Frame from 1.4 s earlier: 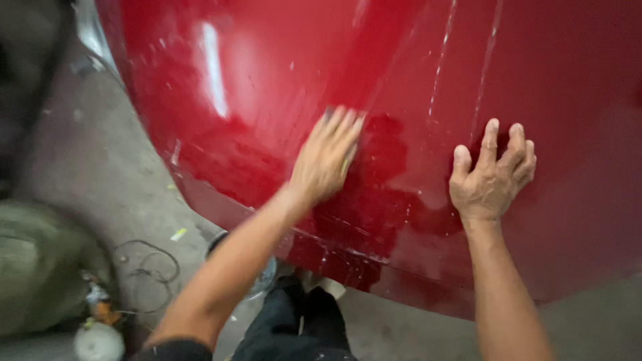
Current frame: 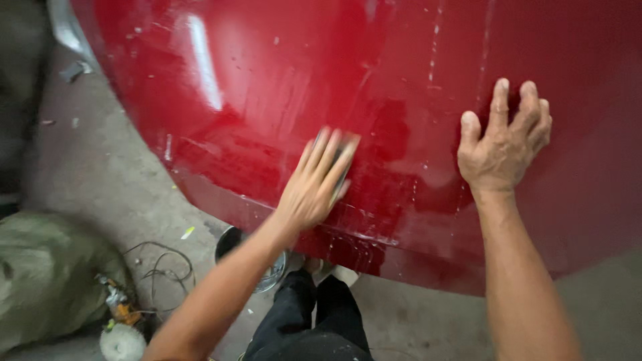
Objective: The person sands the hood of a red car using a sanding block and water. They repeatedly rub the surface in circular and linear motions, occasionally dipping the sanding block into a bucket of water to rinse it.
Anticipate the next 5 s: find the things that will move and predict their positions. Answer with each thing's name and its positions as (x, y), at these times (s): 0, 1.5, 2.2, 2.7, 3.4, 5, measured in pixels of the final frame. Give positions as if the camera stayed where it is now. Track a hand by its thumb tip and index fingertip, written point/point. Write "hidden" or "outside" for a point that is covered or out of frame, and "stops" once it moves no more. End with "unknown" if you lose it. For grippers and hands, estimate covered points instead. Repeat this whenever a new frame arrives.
grey and yellow sandpaper with sanding block: (336, 157) (341, 27) (328, 57) (354, 71) outside outside
left hand: (346, 185)/(346, 147) (350, 51)/(347, 12) (338, 88)/(342, 58) (366, 103)/(367, 66) (392, 11)/outside outside
right hand: (472, 120)/(503, 91) (472, 121)/(501, 94) (470, 124)/(498, 99) (471, 126)/(498, 97) (464, 125)/(496, 100) (454, 139)/(485, 114)

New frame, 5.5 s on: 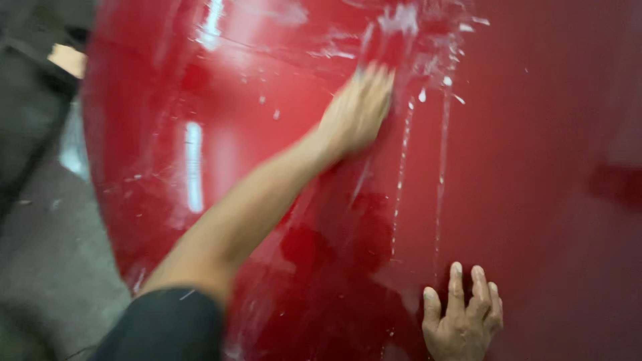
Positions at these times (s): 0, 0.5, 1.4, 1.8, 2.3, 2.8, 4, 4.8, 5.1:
grey and yellow sandpaper with sanding block: (373, 85) (407, 69) (366, 266) (306, 356) outside outside outside outside outside
left hand: (390, 105)/(392, 73) (402, 79)/(401, 65) (375, 288)/(380, 261) outside/(310, 340) outside outside outside outside outside
right hand: (428, 290)/(456, 270) (430, 295)/(456, 275) (437, 268)/(464, 249) (407, 305)/(424, 287) outside/(297, 348) outside outside outside outside

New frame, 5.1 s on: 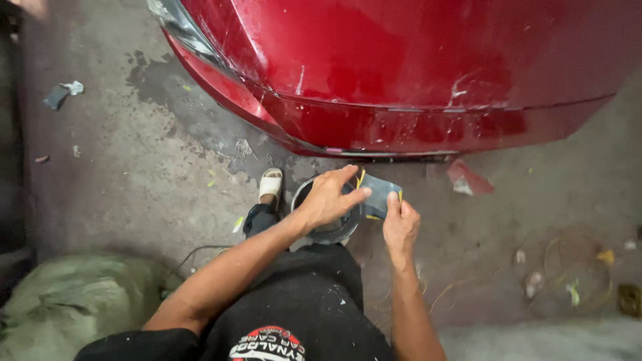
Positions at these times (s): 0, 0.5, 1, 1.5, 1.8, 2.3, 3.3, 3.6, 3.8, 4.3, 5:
grey and yellow sandpaper with sanding block: (378, 196) (368, 189) (372, 209) (355, 216) (351, 209) (319, 152) (344, 92) (362, 75) (400, 55) (385, 42) outside
left hand: (368, 195)/(353, 164) (359, 185)/(351, 152) (370, 202)/(363, 197) (353, 207)/(350, 203) (352, 196)/(351, 192) (317, 135)/(318, 133) outside outside outside outside outside
right hand: (393, 194)/(392, 212) (385, 196)/(375, 208) (398, 212)/(389, 221) (373, 222)/(355, 201) (372, 218)/(346, 200) (333, 161)/(316, 146) (332, 96)/(365, 76) (342, 63)/(380, 59) (372, 46)/(407, 44) (363, 28)/(393, 15) outside

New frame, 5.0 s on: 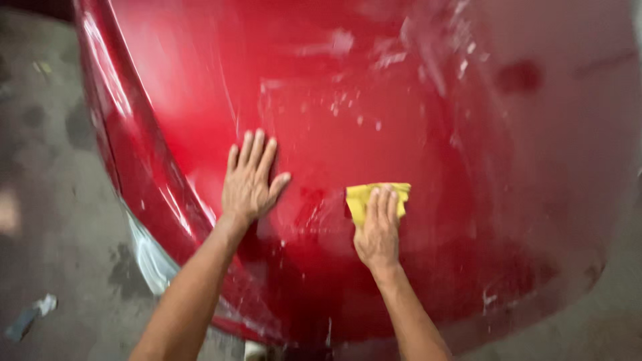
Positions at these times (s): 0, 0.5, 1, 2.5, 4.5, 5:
grey and yellow sandpaper with sanding block: (377, 204) (376, 266) (385, 291) (353, 99) hidden (361, 348)
left hand: (293, 171)/(272, 133) (290, 167)/(270, 133) (278, 163)/(257, 122) (270, 169)/(253, 133) (305, 282)/(283, 218) (342, 356)/(329, 306)
right hand: (363, 220)/(378, 191) (362, 225)/(379, 198) (374, 293)/(384, 258) (338, 118)/(353, 91) (384, 279)/(402, 268) unknown

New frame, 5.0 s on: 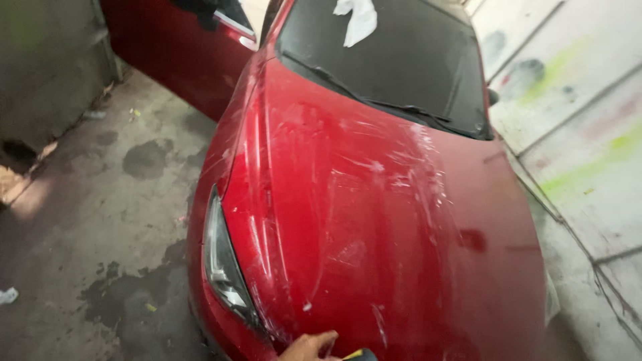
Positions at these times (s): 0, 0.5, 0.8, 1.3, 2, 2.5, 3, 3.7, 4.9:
grey and yellow sandpaper with sanding block: (359, 355) outside outside outside outside outside outside (340, 297) (347, 290)
left hand: (348, 351)/(338, 326) outside outside outside outside outside outside (345, 310)/(352, 289) (349, 307)/(351, 284)

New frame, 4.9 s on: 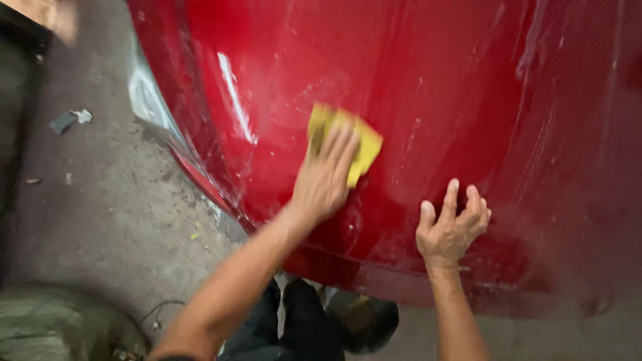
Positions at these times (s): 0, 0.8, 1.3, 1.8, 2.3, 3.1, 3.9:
grey and yellow sandpaper with sanding block: (343, 143) (380, 58) outside (388, 10) (360, 55) outside outside
left hand: (343, 168)/(351, 134) (379, 111)/(390, 58) (413, 34)/outside (376, 32)/(401, 5) (364, 69)/(384, 37) outside (325, 17)/outside
right hand: (425, 202)/(452, 184) (421, 204)/(448, 187) (418, 209)/(444, 193) (416, 213)/(441, 197) (415, 212)/(440, 196) (418, 216)/(442, 200) (419, 217)/(445, 200)

